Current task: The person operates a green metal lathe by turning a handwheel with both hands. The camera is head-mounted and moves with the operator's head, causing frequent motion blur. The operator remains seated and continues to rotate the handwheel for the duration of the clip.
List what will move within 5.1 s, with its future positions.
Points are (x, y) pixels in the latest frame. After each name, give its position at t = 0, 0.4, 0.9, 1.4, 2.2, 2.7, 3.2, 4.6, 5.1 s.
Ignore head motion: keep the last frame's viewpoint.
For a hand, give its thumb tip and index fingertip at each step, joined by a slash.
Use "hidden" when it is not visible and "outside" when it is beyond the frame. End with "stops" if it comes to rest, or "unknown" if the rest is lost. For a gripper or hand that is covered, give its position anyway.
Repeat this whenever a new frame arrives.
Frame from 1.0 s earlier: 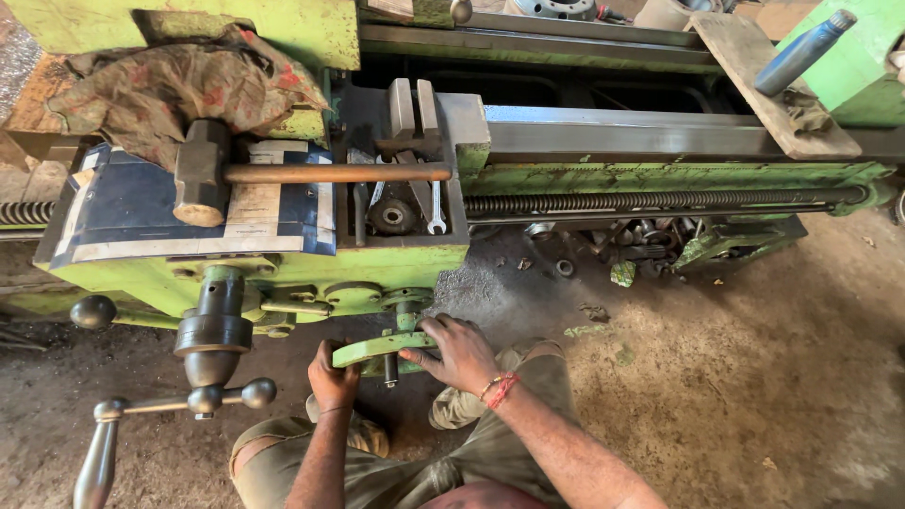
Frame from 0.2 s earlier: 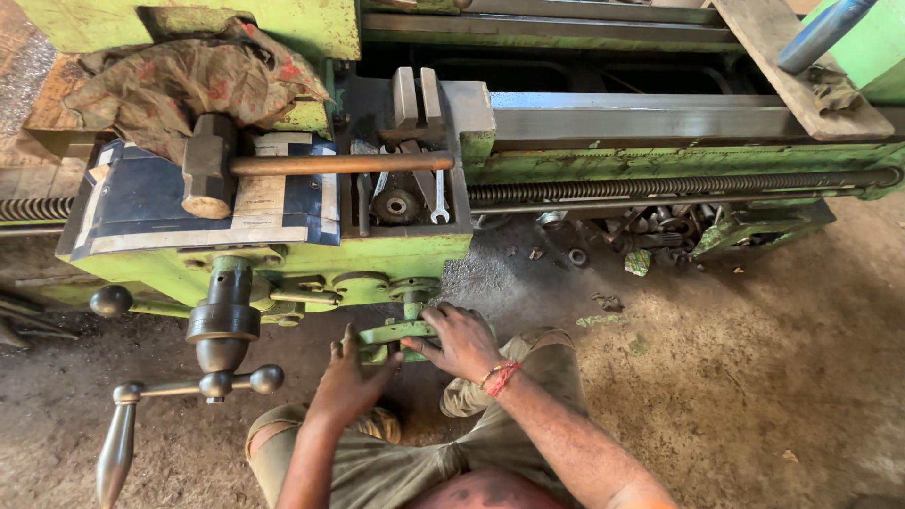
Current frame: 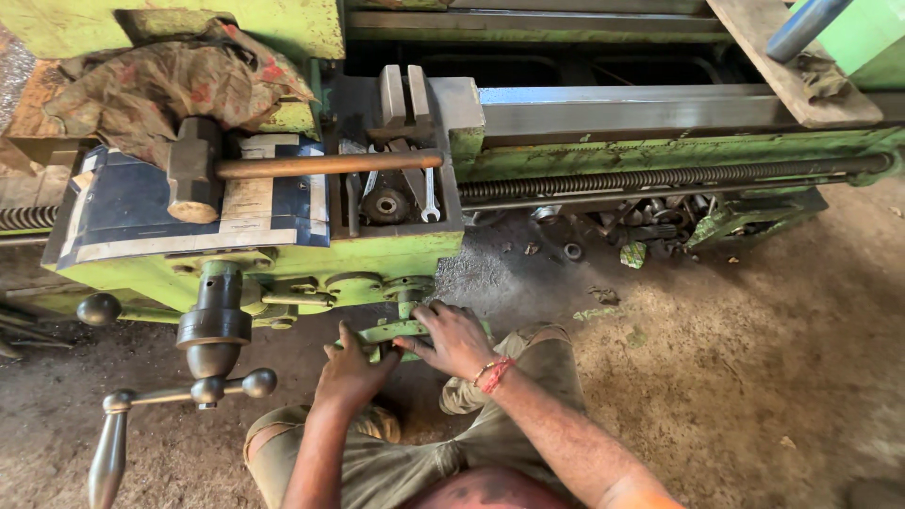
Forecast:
left hand: (404, 352)/(336, 321) (400, 349)/(337, 318) (396, 351)/(341, 321) (394, 351)/(339, 319) (386, 353)/(353, 317) (386, 358)/(359, 321) (388, 357)/(358, 331) stops
right hand: (398, 345)/(417, 310) (397, 344)/(417, 313) (393, 346)/(416, 315) (391, 348)/(414, 314) (426, 336)/(439, 312) (416, 340)/(446, 329) (412, 341)/(444, 325) (410, 343)/(439, 322) (408, 344)/(437, 319)

